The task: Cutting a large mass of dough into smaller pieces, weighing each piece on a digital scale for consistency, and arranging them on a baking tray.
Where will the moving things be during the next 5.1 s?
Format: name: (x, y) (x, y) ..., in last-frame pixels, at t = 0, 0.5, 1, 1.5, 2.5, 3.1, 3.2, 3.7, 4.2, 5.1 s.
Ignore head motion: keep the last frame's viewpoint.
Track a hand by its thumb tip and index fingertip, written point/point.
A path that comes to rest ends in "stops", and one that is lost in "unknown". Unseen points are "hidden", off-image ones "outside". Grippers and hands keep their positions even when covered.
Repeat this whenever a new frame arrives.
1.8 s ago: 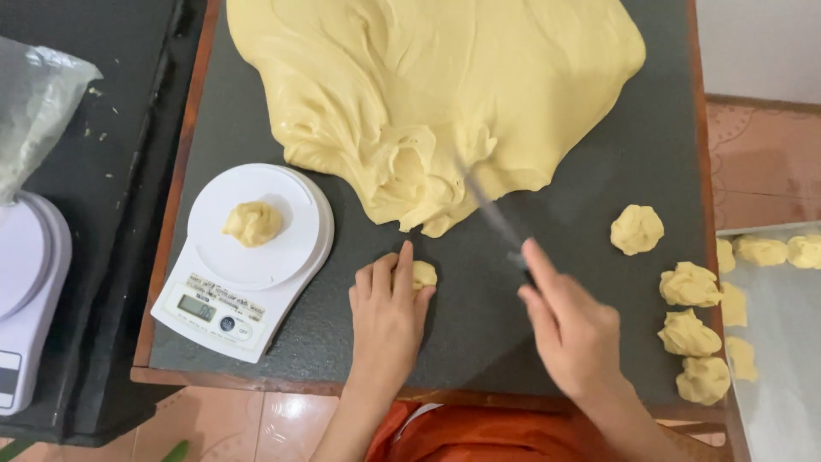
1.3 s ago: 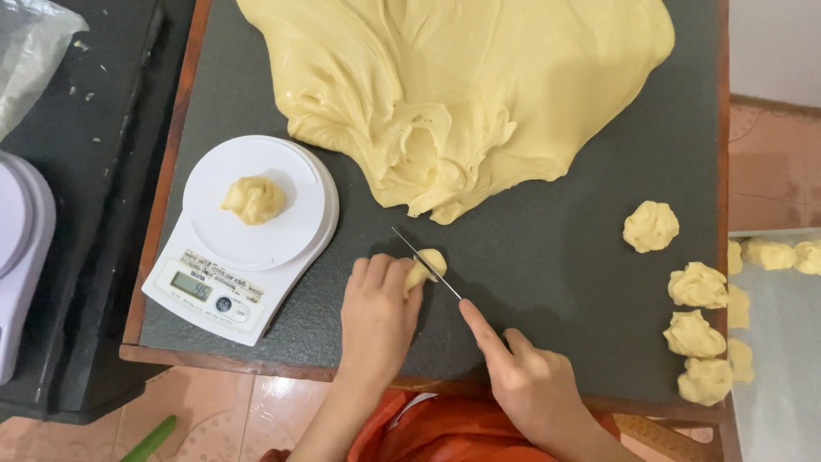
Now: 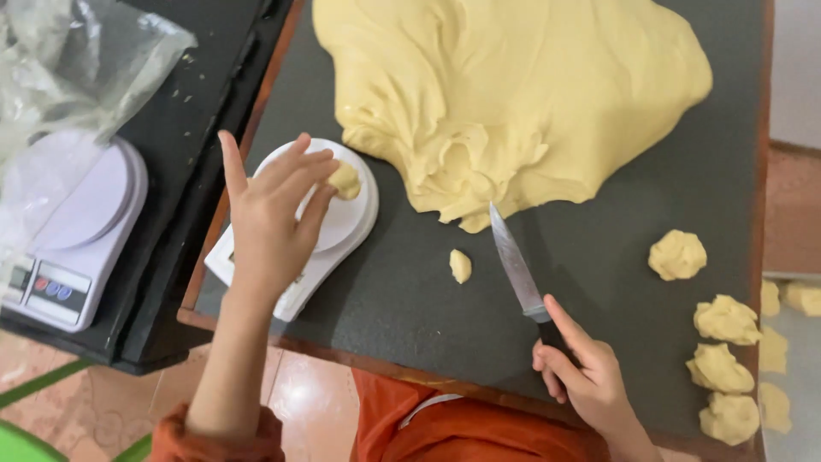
black-handled kitchen knife: (530, 298) (618, 282) outside (582, 258) (576, 235) (560, 242) (549, 247) (556, 247) (472, 204) (540, 245)
dough ball: hidden (578, 349) (761, 257) (764, 263) stops
left hand: (331, 187)/(334, 168) (551, 358)/(574, 314) (468, 263)/(468, 240) (474, 216)/(477, 195) (430, 305)/(411, 264) (303, 192)/(286, 150) (281, 191)/(272, 158) (502, 193)/(496, 178) (470, 191)/(464, 182) (363, 208)/(322, 167)
right hand: (549, 351)/(553, 298) (600, 349)/(604, 315) (787, 269)/(819, 243) (583, 306)/(601, 260) (572, 291)/(602, 243) (552, 297)/(577, 252) (547, 300)/(570, 255) (551, 303)/(575, 261) (489, 276)/(496, 228) (541, 303)/(558, 254)

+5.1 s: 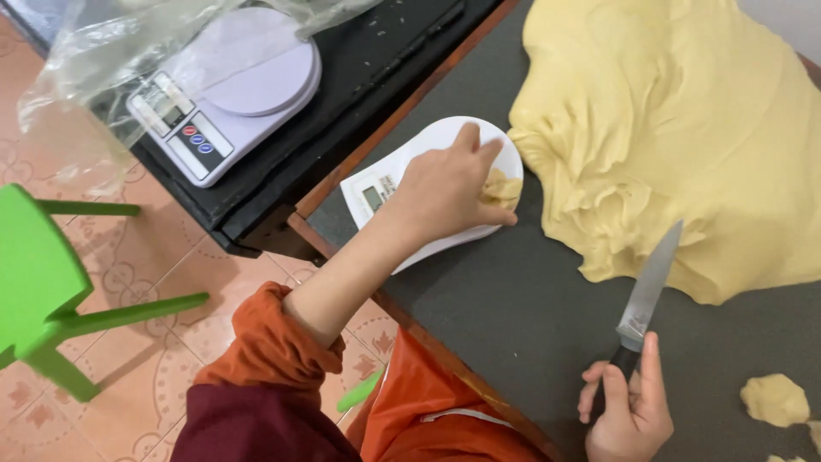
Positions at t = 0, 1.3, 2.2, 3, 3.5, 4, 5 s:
black-handled kitchen knife: (638, 318) (578, 345) (666, 322) outside (765, 329) (583, 288) (542, 126)
dough ball: (500, 190) (477, 275) (486, 130) outside outside stops
dough ball: hidden hidden hidden (479, 142) (479, 142) (479, 142) (395, 197)
left hand: (516, 207)/(496, 152) (500, 268)/(514, 247) (493, 153)/(486, 126) (693, 302)/(746, 269) (712, 210)/(734, 203) (708, 224)/(733, 179) (389, 191)/(416, 151)
right hand: (612, 372)/(652, 335) (589, 414)/(600, 371) (637, 371)/(677, 340) outside (736, 379)/(786, 348) (595, 327)/(616, 283) (513, 204)/(519, 193)

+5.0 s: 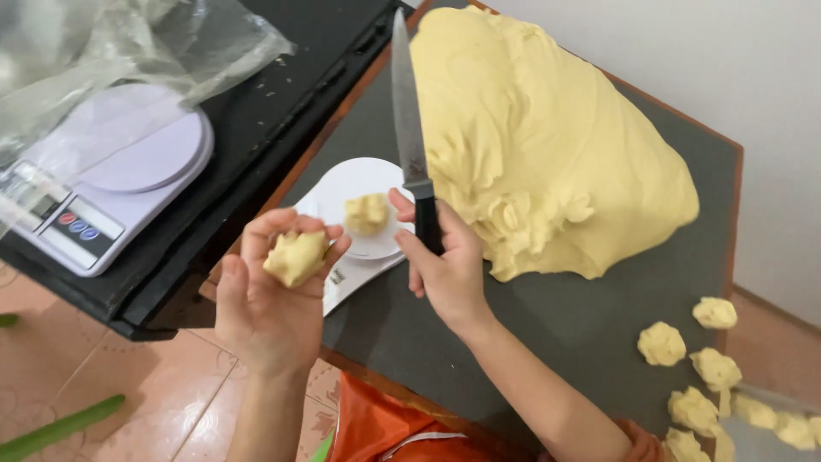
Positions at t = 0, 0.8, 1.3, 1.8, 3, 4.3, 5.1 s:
black-handled kitchen knife: (416, 167) (488, 274) (577, 321) (561, 353) (521, 310) (395, 159) (513, 341)
dough ball: (296, 257) (381, 209) (446, 288) (499, 392) (639, 375) stops
dough ball: hidden hidden (369, 210) (369, 210) (369, 210) (333, 227) (418, 204)
left hand: (286, 253)/(304, 212) (476, 229)/(474, 228) (473, 299)/(466, 240) (521, 427)/(553, 367) (510, 278)/(519, 258) (306, 216)/(319, 179) (484, 313)/(482, 275)
right hand: (410, 238)/(412, 226) (493, 317)/(515, 274) (561, 370)/(589, 330) (560, 415)/(596, 364) (518, 338)/(537, 288) (408, 223)/(411, 174) (536, 398)/(541, 353)

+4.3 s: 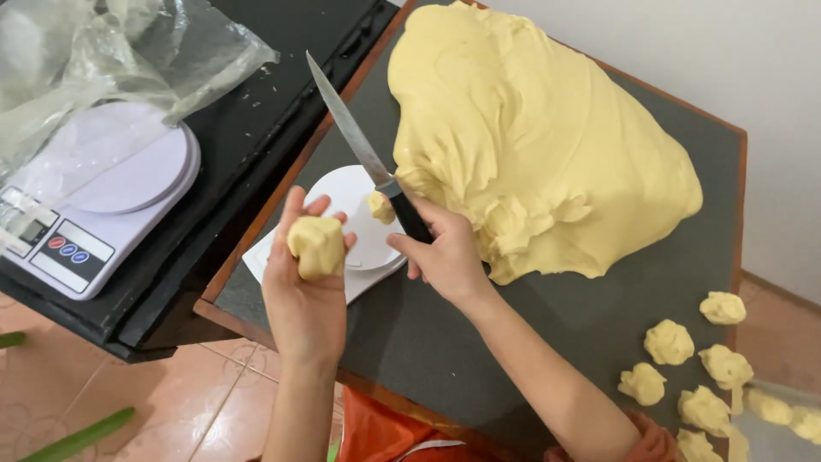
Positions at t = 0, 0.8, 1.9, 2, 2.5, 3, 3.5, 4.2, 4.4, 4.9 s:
black-handled kitchen knife: (377, 172) (508, 355) (548, 352) (553, 352) (533, 356) (525, 367) (571, 356) (507, 316) (476, 255) (569, 318)
dough ball: (317, 245) (405, 216) (405, 216) (408, 226) (367, 193) (360, 231) stops
left hand: (284, 239)/(298, 198) (478, 326)/(474, 287) (395, 235)/(397, 162) (392, 231)/(402, 189) (378, 194)/(391, 178) (480, 276)/(503, 278) (503, 302)/(500, 282) (492, 263)/(490, 254) (497, 278)/(494, 272) (411, 350)/(417, 312)
right hand: (393, 238)/(395, 187) (533, 414)/(537, 368) (558, 403)/(560, 359) (562, 404)/(566, 358) (544, 404)/(553, 362) (546, 414)/(537, 370) (579, 404)/(591, 360) (516, 357)/(520, 314) (492, 338)/(493, 297) (564, 367)/(584, 323)

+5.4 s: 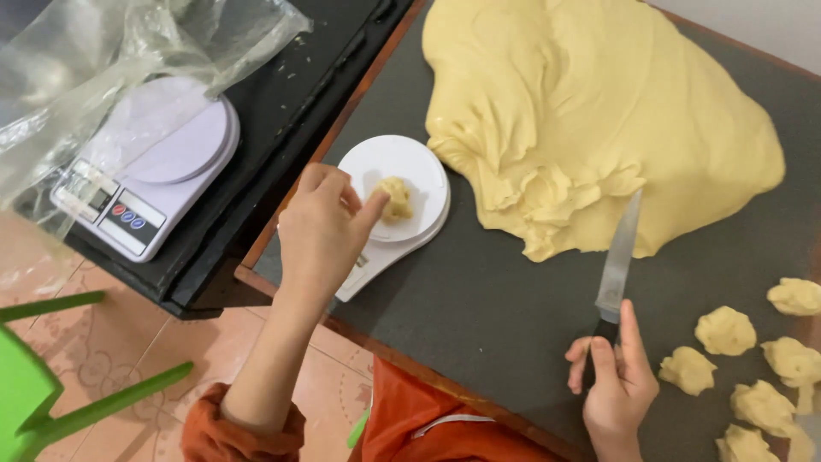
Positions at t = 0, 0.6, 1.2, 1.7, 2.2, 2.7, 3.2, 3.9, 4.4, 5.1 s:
black-handled kitchen knife: (611, 298) (607, 304) (535, 346) (666, 381) (732, 400) (658, 368) (506, 206) (570, 256) (484, 211) (469, 201)
dough ball: (394, 199) (394, 199) (394, 199) (532, 295) (661, 287) (663, 299) stops
dough ball: hidden hidden hidden (385, 199) (385, 199) (385, 199) (385, 199) (385, 199) (334, 208) (421, 310)
dough ball: hidden hidden hidden hidden hidden hidden (489, 241) (529, 295) (472, 258) (401, 204)
left hand: (367, 202)/(351, 225) (460, 265)/(502, 238) (511, 317)/(513, 297) (580, 302)/(582, 268) (740, 333)/(738, 313) (539, 197)/(538, 168) (496, 252)/(493, 235) (479, 286)/(476, 245) (297, 204)/(326, 181) (424, 305)/(429, 268)
right hand: (601, 344)/(628, 302) (598, 351)/(623, 313) (566, 420)/(559, 369) (671, 441)/(683, 395) (663, 392)/(681, 345) (653, 428)/(676, 380) (523, 276)/(525, 235) (543, 315)/(546, 289) (479, 263)/(493, 248) (466, 280)/(463, 251)

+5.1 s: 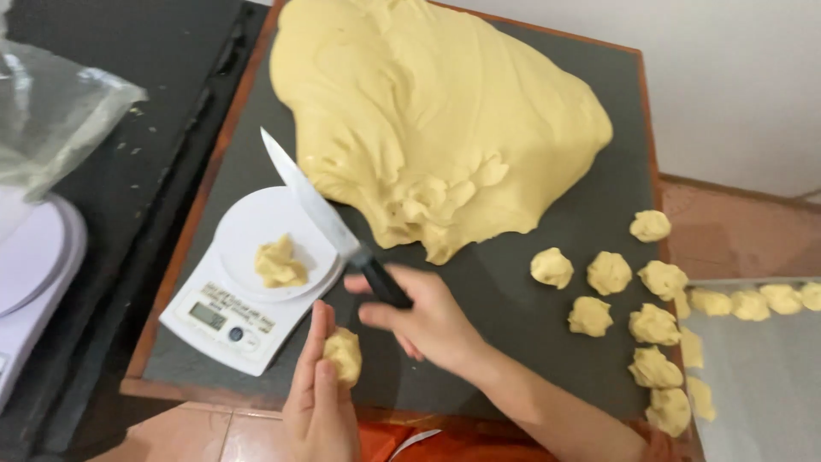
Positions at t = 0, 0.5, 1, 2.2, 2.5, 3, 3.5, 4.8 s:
black-handled kitchen knife: (344, 241) (628, 289) (426, 218) (339, 175) (237, 217) (574, 266) (403, 248) (392, 176)
dough ball: (341, 355) (567, 333) stops
dough ball: (280, 262) (280, 262) (280, 262) (228, 301) (273, 360) hidden hidden hidden
folded dough piece: hidden hidden (415, 244) (299, 247) (282, 222) (289, 223) (289, 223) (264, 217)
left hand: (333, 355)/(332, 314) (436, 213)/(446, 190) (427, 251)/(422, 252) (175, 320)/(200, 275) (222, 331)/(257, 346) (429, 226)/(430, 210) (410, 221)/(405, 210) (262, 210)/(246, 185)
right hand: (363, 318)/(354, 290) (597, 339)/(599, 305) (447, 294)/(450, 245) (326, 247)/(333, 242) (315, 232)/(297, 211) (566, 308)/(551, 283) (421, 307)/(418, 259) (376, 240)/(381, 212)

